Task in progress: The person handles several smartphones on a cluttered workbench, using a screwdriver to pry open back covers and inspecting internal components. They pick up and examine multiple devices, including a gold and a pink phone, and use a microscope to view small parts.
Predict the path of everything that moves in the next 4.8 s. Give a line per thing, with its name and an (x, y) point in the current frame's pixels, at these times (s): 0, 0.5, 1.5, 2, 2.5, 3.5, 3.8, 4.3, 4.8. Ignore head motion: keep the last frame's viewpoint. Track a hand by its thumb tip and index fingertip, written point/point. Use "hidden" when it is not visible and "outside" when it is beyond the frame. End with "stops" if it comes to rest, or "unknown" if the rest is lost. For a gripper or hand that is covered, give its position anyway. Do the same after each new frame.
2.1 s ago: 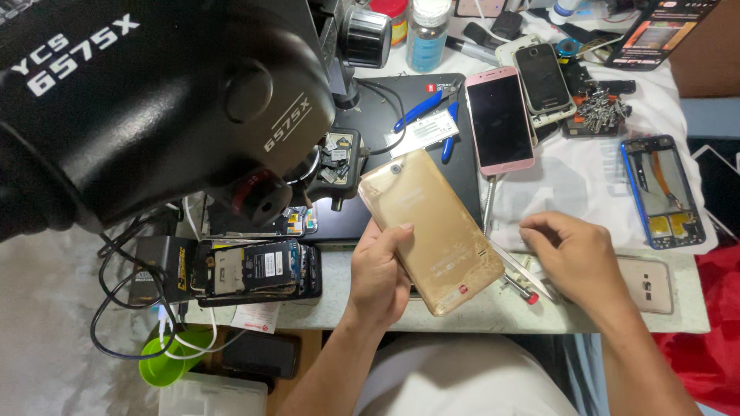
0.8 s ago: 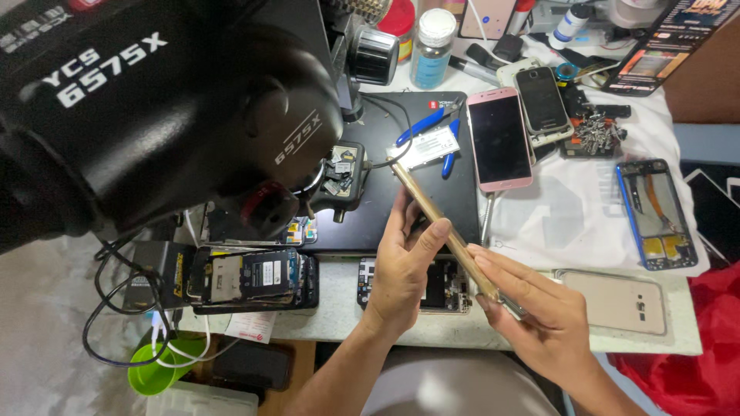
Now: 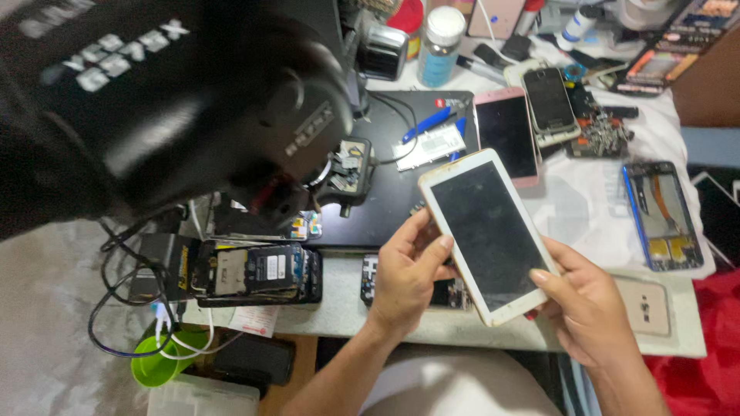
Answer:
gold tablet with white front: (488, 237) (499, 212) (527, 217) (522, 213) (524, 215) (497, 267) (498, 269) (492, 272) (516, 261)
left hand: (447, 239)/(450, 208) (471, 290)/(480, 245) (480, 301)/(479, 274) (484, 289)/(479, 281) (486, 303)/(479, 292) (439, 243)/(457, 217) (435, 245)/(452, 224) (432, 252)/(435, 216) (463, 277)/(439, 212)
right hand: (538, 273)/(529, 238) (533, 252)/(520, 227) (530, 245)/(528, 222) (527, 237)/(517, 216) (531, 244)/(520, 218) (516, 294)/(521, 241) (517, 288)/(523, 243) (519, 287)/(518, 245) (542, 286)/(558, 251)

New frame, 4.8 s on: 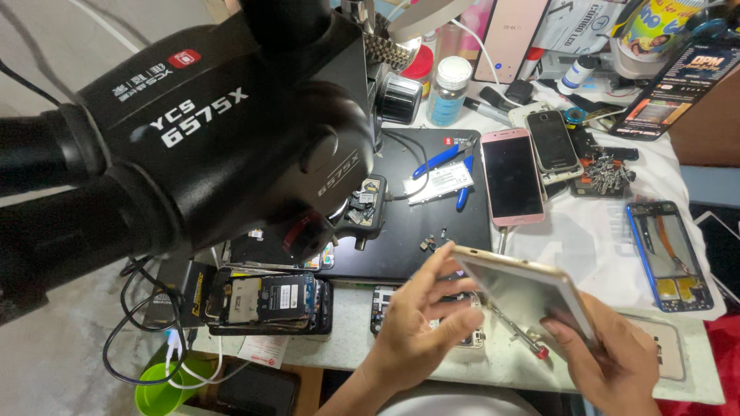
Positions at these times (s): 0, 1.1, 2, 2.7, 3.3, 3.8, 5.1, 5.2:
gold tablet with white front: (526, 298) (496, 279) (502, 280) (528, 294) (449, 312) (449, 317) (444, 325) (444, 325)
gold camera cover strip: hidden (464, 265) (433, 250) hidden hidden hidden hidden hidden
left hand: (475, 314)/(449, 247) (482, 325)/(462, 234) (431, 274)/(429, 235) (458, 302)/(449, 267) (461, 317)/(378, 236) (451, 305)/(409, 239) (430, 313)/(419, 245) (431, 309)/(418, 249)
right hand: (553, 324)/(568, 289) (512, 314)/(510, 295) (545, 327)/(546, 299) (565, 307)/(576, 296) (535, 404)/(505, 339) (515, 291)/(514, 277) (466, 289)/(466, 273) (466, 289)/(467, 273)

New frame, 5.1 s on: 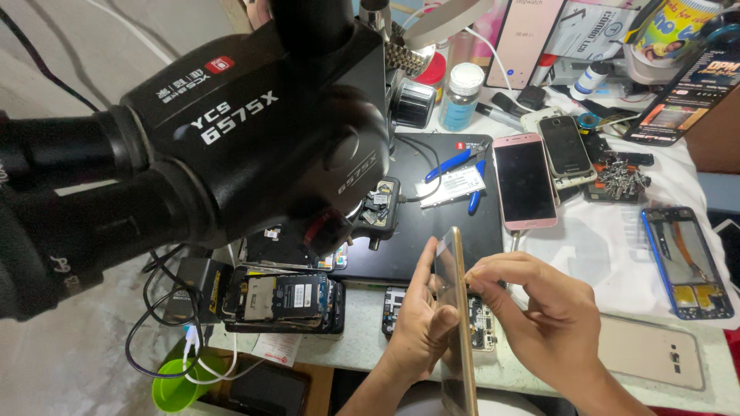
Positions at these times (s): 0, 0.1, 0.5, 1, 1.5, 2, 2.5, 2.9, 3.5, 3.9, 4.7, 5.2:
gold tablet with white front: (456, 324) (456, 324) (464, 331) (472, 332) (472, 331) (462, 316) (480, 313) (503, 317) (517, 300) (535, 265) (542, 264) (555, 265)
left hand: (442, 310)/(430, 246) (443, 307)/(429, 249) (463, 320)/(437, 242) (492, 325)/(430, 245) (492, 320)/(432, 245) (494, 318)/(404, 239) (445, 281)/(446, 244) (465, 288)/(477, 259) (482, 294)/(497, 278) (481, 331)/(497, 296) (490, 342)/(503, 298) (491, 339)/(504, 303)
right hand: (478, 287)/(479, 271) (478, 287)/(479, 270) (501, 293)/(498, 281) (527, 289)/(526, 280) (528, 287)/(520, 271) (507, 286)/(494, 264) (524, 281)/(516, 266) (514, 281)/(511, 253) (530, 265)/(517, 251) (556, 241)/(554, 221) (564, 239)/(559, 220) (575, 243)/(589, 217)

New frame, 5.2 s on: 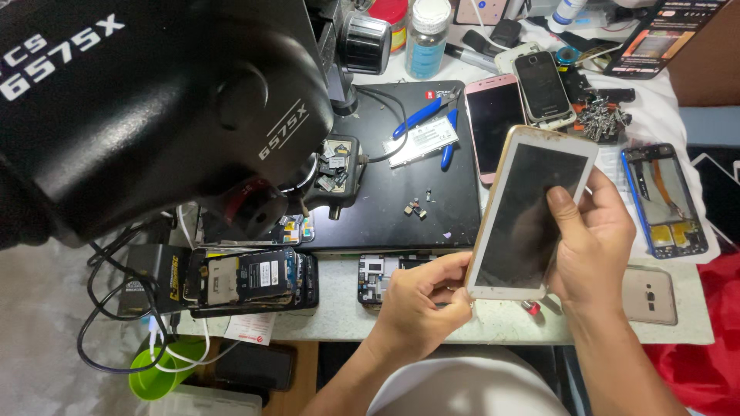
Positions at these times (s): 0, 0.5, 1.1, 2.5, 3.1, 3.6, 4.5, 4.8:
gold tablet with white front: (531, 214) (525, 229) (540, 232) (560, 243) (557, 243) (553, 249) (533, 278) (532, 279)
left hand: (467, 296)/(480, 258) (460, 295)/(473, 261) (476, 302)/(481, 256) (542, 351)/(552, 333) (534, 345)/(550, 328) (533, 354)/(545, 335) (541, 261)/(534, 198) (538, 255)/(530, 205)
right hand: (552, 189)/(566, 159) (550, 192)/(548, 177) (586, 186)/(557, 178) (548, 195)/(497, 174) (558, 195)/(494, 173) (551, 198)/(487, 178) (521, 223)/(501, 199) (520, 223)/(499, 199)

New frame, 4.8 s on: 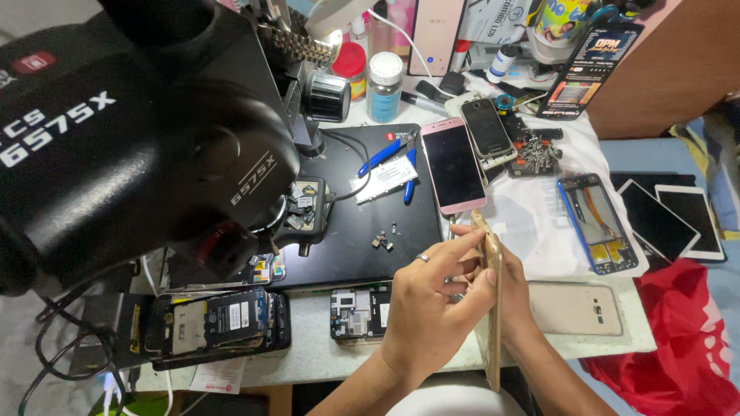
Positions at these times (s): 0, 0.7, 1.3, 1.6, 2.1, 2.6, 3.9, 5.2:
gold tablet with white front: (491, 300) (490, 312) (443, 309) (400, 297) (382, 310) (377, 317) (387, 320) (391, 325)
gold camera cover strip: hidden hidden hidden (377, 250) (378, 255) (373, 262) (387, 273) (392, 278)
metal tweezers: hidden hidden hidden (484, 303) (484, 303) (472, 299) (466, 267) (463, 269)
left hand: (492, 277)/(481, 231) (488, 291)/(464, 225) (468, 326)/(394, 228) (422, 298)/(348, 229) (373, 283)/(361, 258) (366, 284)/(355, 260) (378, 296)/(365, 266) (382, 300)/(369, 268)
right hand: (478, 248)/(458, 228) (465, 263)/(448, 261) (441, 274)/(429, 271) (442, 352)/(419, 308) (490, 284)/(487, 275) (471, 293)/(470, 283) (469, 279)/(479, 264) (443, 273)/(450, 261)

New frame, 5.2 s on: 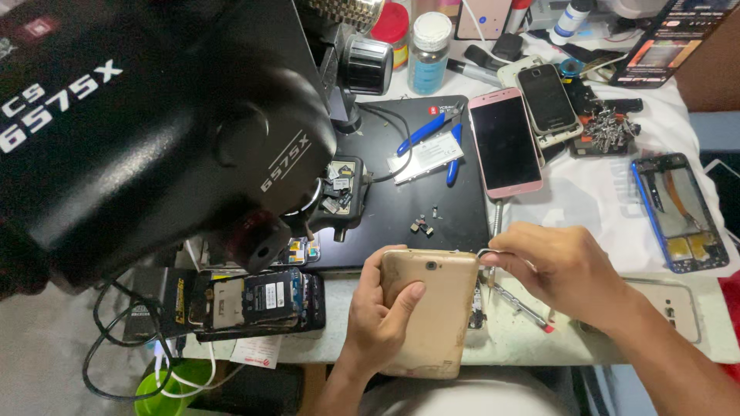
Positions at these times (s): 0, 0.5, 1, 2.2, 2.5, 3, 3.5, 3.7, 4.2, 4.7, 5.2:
gold tablet with white front: (428, 313) (427, 312) (431, 314) (432, 309) (433, 310) (442, 302) (439, 299) (444, 309) (429, 300) (431, 299) (449, 302)
gold camera cover strip: (430, 263) (430, 259) (437, 259) (433, 248) (435, 251) (443, 243) (441, 258) (473, 222) (580, 229) (641, 302) hidden
metal tweezers: (515, 260) (511, 259) (517, 267) (527, 258) (531, 262) (537, 271) (545, 281) (548, 286) stops
left hand: (419, 287)/(406, 252) (420, 280)/(394, 236) (426, 281)/(404, 237) (423, 267)/(418, 231) (427, 272)/(394, 223) (435, 264)/(407, 220) (430, 264)/(408, 223) (435, 270)/(412, 229) (416, 259)/(390, 216) (421, 255)/(390, 213) (440, 261)/(419, 233)
right hand: (488, 261)/(497, 249) (491, 261)/(495, 254) (485, 269)/(492, 262) (523, 261)/(528, 243) (507, 259)/(509, 236) (474, 250)/(484, 243) (494, 252)/(494, 249) (524, 230)/(528, 227) (615, 255)/(618, 249) (699, 318)/(690, 303) (555, 296)/(555, 266)

